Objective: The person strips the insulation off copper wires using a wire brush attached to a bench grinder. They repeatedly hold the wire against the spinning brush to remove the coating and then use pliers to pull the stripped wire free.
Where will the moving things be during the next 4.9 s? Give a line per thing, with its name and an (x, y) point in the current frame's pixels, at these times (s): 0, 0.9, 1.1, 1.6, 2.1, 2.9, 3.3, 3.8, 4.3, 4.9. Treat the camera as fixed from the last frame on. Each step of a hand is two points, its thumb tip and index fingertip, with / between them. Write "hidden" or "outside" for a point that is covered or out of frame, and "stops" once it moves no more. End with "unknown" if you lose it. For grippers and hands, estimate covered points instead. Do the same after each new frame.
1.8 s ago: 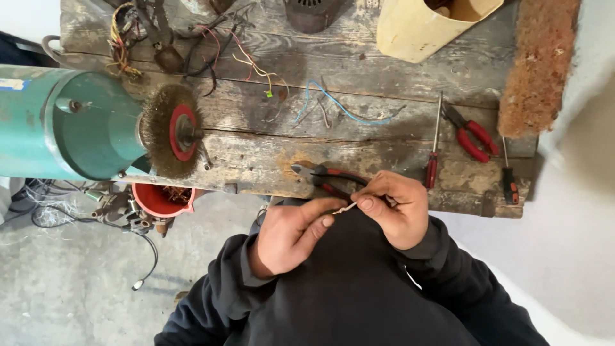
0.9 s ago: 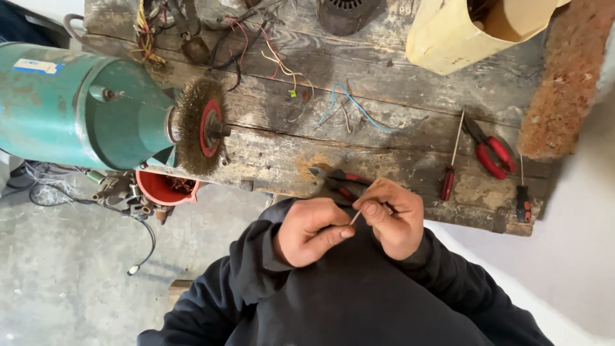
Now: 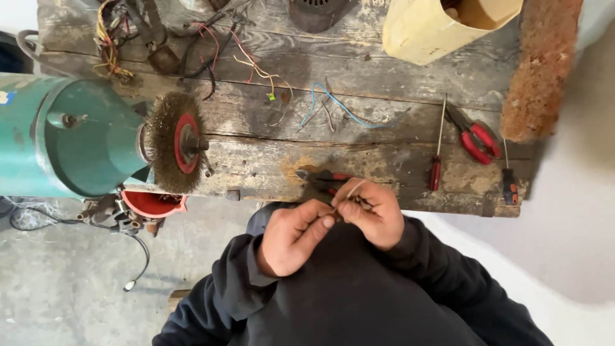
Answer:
black and red cutting pliers: (324, 179) (396, 212) (387, 214) (382, 225) (381, 227) (363, 207) (379, 204) (369, 220) (366, 220) (371, 241)
thin copper wire with pale insulation: (340, 205) (348, 220) (349, 220) (360, 228) (363, 233) (342, 196) (330, 201) (351, 220) (350, 216) (355, 250)
left hand: (330, 223)/(332, 220) (347, 224)/(359, 222) (348, 229)/(362, 223) (356, 237)/(365, 234) (357, 241)/(364, 236) (342, 200)/(352, 207) (328, 213)/(341, 186) (349, 238)/(353, 181) (354, 229)/(349, 227) (339, 255)/(314, 269)
right hand: (345, 208)/(347, 207) (388, 236)/(379, 212) (390, 230)/(384, 194) (385, 225)/(380, 191) (381, 221)/(378, 190) (364, 220)/(359, 202) (378, 227)/(374, 185) (388, 230)/(365, 197) (356, 236)/(357, 208) (362, 256)/(361, 235)

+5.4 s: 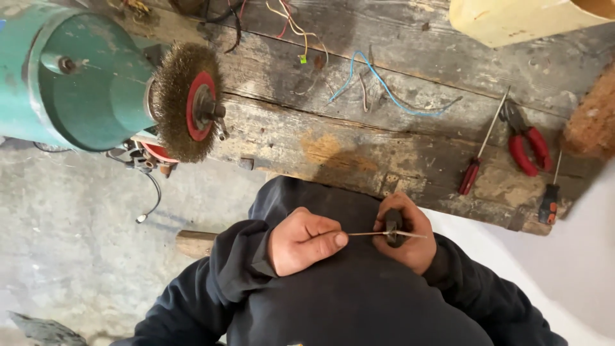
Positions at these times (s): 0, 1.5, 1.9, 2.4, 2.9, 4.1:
black and red cutting pliers: (394, 227) (418, 244) (416, 276) (413, 270) (443, 251) (370, 310)
thin copper wire with pale insulation: (365, 234) (356, 242) (354, 271) (365, 270) (332, 251) (348, 257)
left hand: (345, 238)/(319, 250) (342, 342)/(339, 323) (307, 342)/(298, 329) (307, 334)/(288, 315) (293, 331)/(274, 315) (305, 339)/(291, 320)
right hand: (375, 237)/(381, 218) (367, 251)/(376, 226) (361, 277)/(357, 255) (364, 265)/(376, 248) (403, 223)/(405, 206) (334, 284)/(333, 257)

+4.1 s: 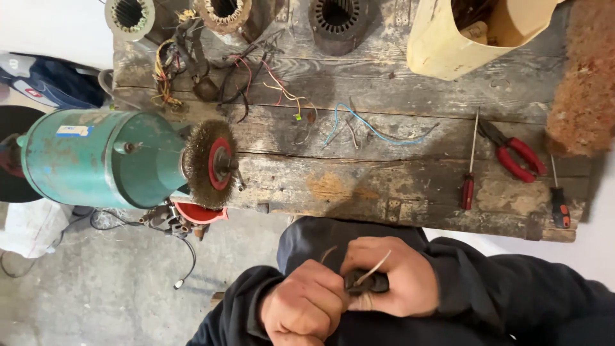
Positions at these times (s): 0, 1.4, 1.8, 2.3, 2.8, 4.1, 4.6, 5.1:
black and red cutting pliers: (367, 282) (371, 194) (343, 179) stops
thin copper wire with pale insulation: (361, 279) (307, 222) (335, 209) (327, 201) (307, 198) (292, 215) (308, 229) (311, 237)
left hand: (321, 345)/(309, 334) (297, 249)/(312, 258) (324, 229)/(329, 244) (304, 223)/(304, 227) (297, 217)/(295, 214) (262, 233)/(263, 225) (302, 226)/(309, 214) (304, 258)/(310, 257)
right hand: (349, 306)/(348, 281) (366, 202)/(367, 179) (341, 201)/(333, 203) (368, 169)/(363, 173) (306, 206)/(303, 187) (336, 203)/(335, 199) (324, 224)/(316, 217) (323, 223)/(321, 209)

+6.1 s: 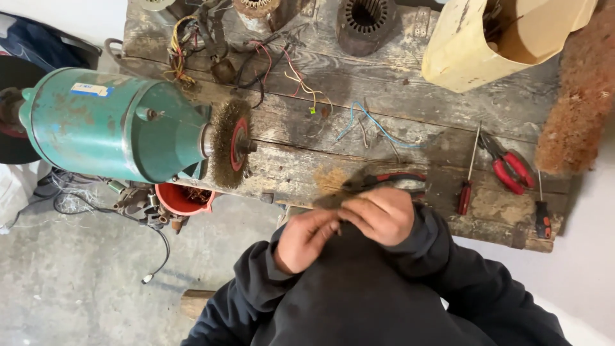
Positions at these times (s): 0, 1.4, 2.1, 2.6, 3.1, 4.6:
black and red cutting pliers: (386, 182) (402, 185) (352, 206) (350, 203) (349, 207) (355, 215)
thin copper wire with pale insulation: (338, 223) (326, 198) (332, 195) (332, 198) (335, 202) (343, 209)
left hand: (335, 225)/(341, 218) (321, 205)/(332, 204) (325, 203)/(332, 205) (327, 205)/(329, 207) (327, 209)/(323, 203) (335, 213)/(338, 200)
right hand: (342, 213)/(350, 204) (400, 192)/(398, 182) (354, 220)/(341, 191) (353, 215)/(339, 190) (346, 217)/(342, 199) (347, 226)/(345, 201)

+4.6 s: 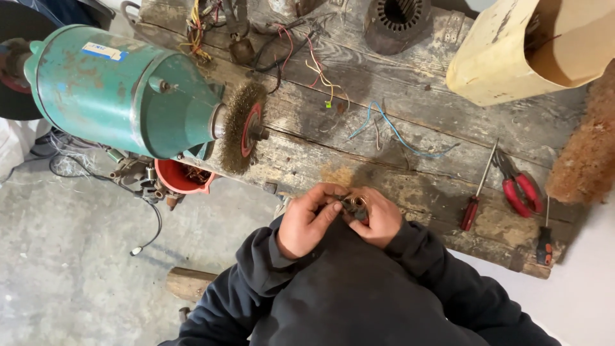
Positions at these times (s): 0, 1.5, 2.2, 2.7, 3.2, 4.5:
black and red cutting pliers: (357, 209) (360, 206) (386, 194) stops
thin copper wire with pale insulation: (346, 201) (350, 207) (351, 231) (300, 254) hidden (285, 238)
left hand: (338, 205)/(342, 191) (345, 213)/(347, 209) (350, 239)/(345, 236) (295, 252)/(294, 253) (236, 277)/(236, 266) (217, 215)/(246, 211)
right hand: (348, 218)/(348, 193) (362, 215)/(365, 189) (351, 239)/(361, 229) (382, 254)/(382, 265) (261, 251)/(271, 256) (324, 253)/(325, 252)

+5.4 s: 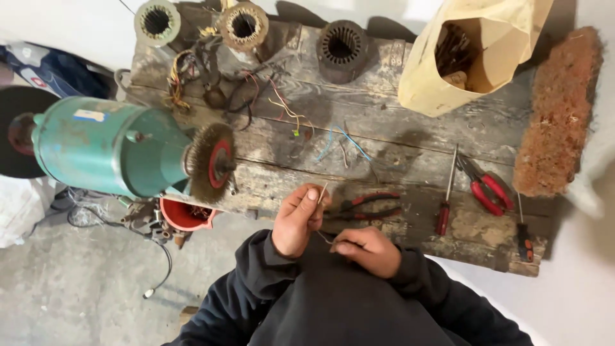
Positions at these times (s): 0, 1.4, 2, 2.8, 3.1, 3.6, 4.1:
black and red cutting pliers: (363, 207) (364, 204) (397, 205) (355, 231) stops
thin copper wire with pale insulation: (319, 213) (304, 169) (317, 185) (340, 210) (343, 212) (342, 218) (341, 220)
left hand: (312, 192)/(326, 200) (297, 177)/(310, 179) (306, 208)/(314, 214) (328, 232)/(331, 240) (327, 234)/(330, 242) (326, 236)/(340, 235) (320, 237)/(334, 239)
right hand: (338, 247)/(336, 249) (361, 219)/(367, 195) (388, 221)/(389, 198) (361, 249)/(343, 211) (354, 249)/(343, 219) (354, 245)/(343, 212) (354, 243)/(346, 214)

